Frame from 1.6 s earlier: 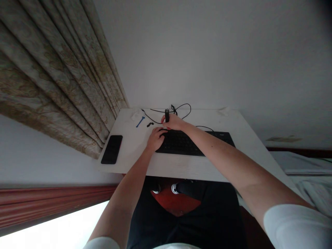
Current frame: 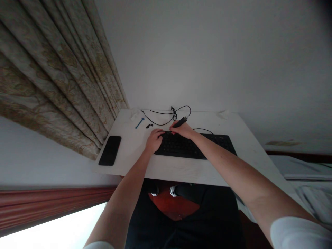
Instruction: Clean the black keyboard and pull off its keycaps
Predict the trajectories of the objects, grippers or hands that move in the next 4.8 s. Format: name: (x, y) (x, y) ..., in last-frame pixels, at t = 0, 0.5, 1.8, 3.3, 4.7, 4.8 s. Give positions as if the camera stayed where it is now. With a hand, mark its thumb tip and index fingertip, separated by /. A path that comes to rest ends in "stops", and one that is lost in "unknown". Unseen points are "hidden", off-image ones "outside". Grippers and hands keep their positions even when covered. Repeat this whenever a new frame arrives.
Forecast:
right hand: (170, 130)/(171, 130) (166, 131)/(169, 131) (164, 126)/(167, 131) (167, 129)/(168, 129) (169, 129)/(170, 128) (170, 128)/(171, 127)

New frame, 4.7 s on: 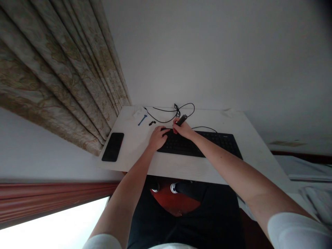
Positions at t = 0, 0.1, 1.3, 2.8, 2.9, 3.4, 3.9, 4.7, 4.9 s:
black keycap puller with brush end: (181, 121) (183, 120) (180, 120) (207, 129) (210, 134) (215, 137) (209, 135) (188, 127) (184, 125)
small black keycap: hidden hidden hidden hidden (164, 129) (154, 124) stops
left hand: (165, 135)/(170, 130) (165, 135)/(170, 130) (165, 135)/(170, 130) (171, 131)/(172, 130) (168, 128)/(170, 127) (155, 125)/(156, 124) (168, 130)/(168, 127) (170, 136)/(172, 134) (170, 137)/(173, 133)
right hand: (172, 126)/(174, 125) (173, 125)/(175, 124) (172, 127)/(173, 125) (191, 127)/(193, 129) (194, 131)/(196, 133) (198, 134)/(199, 135) (193, 135)/(196, 134) (176, 132)/(179, 129) (176, 132)/(177, 130)

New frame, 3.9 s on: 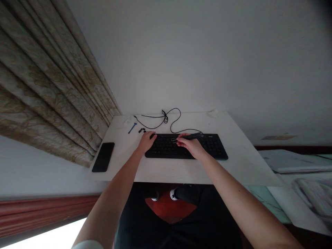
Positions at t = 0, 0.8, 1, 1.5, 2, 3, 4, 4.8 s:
black keycap puller with brush end: (191, 137) (172, 131) (169, 130) (170, 129) (168, 129) (167, 130) (172, 131) (174, 132)
left hand: (156, 135)/(157, 133) (157, 142)/(160, 139) stops
right hand: (177, 139)/(180, 137) (162, 137)/(164, 134) (162, 137)/(163, 135) (162, 137)/(163, 134) (161, 136)/(163, 134) (160, 139)/(163, 136) (161, 137)/(165, 136) (162, 136)/(166, 135)

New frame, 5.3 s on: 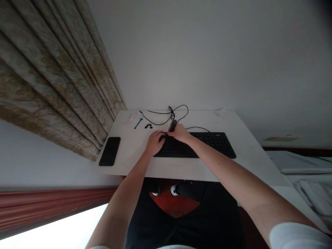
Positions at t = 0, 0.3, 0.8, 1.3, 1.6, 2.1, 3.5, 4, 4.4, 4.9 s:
black keycap puller with brush end: (173, 127) (171, 125) (172, 122) (172, 124) (165, 125) (173, 122) (178, 123) (173, 123) stops

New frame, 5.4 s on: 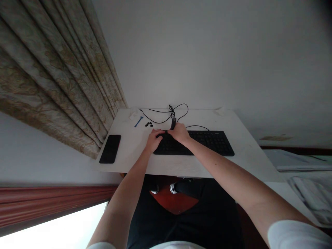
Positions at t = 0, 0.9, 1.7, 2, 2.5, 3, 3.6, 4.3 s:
black keycap puller with brush end: (173, 124) (172, 122) (181, 120) (186, 120) (183, 120) (177, 127) (172, 128) (177, 119)
left hand: (160, 137)/(166, 133) (160, 138)/(166, 134) (162, 137)/(167, 134) (169, 134)/(169, 131) (171, 132)/(173, 131) (166, 135)/(168, 132) stops
right hand: (169, 132)/(170, 131) (168, 131)/(169, 132) (171, 128)/(173, 127) (172, 128)/(175, 126) (173, 130)/(175, 130) (175, 133)/(176, 133) (172, 134)/(176, 134) (170, 124)/(175, 127)

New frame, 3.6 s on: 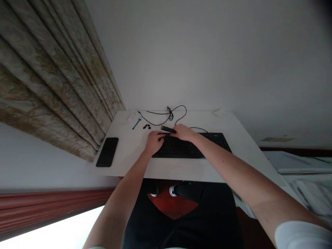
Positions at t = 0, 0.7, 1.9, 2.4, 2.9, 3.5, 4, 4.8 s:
black keycap puller with brush end: (169, 130) (174, 121) (176, 126) (177, 126) (179, 127) (182, 128) (183, 129) (177, 128)
right hand: (170, 136)/(174, 136) (168, 126)/(173, 129) (166, 133)/(172, 132) (168, 133)/(171, 132) (167, 135)/(173, 132) (168, 133)/(175, 131) (169, 132)/(175, 132) (166, 134)/(172, 132)

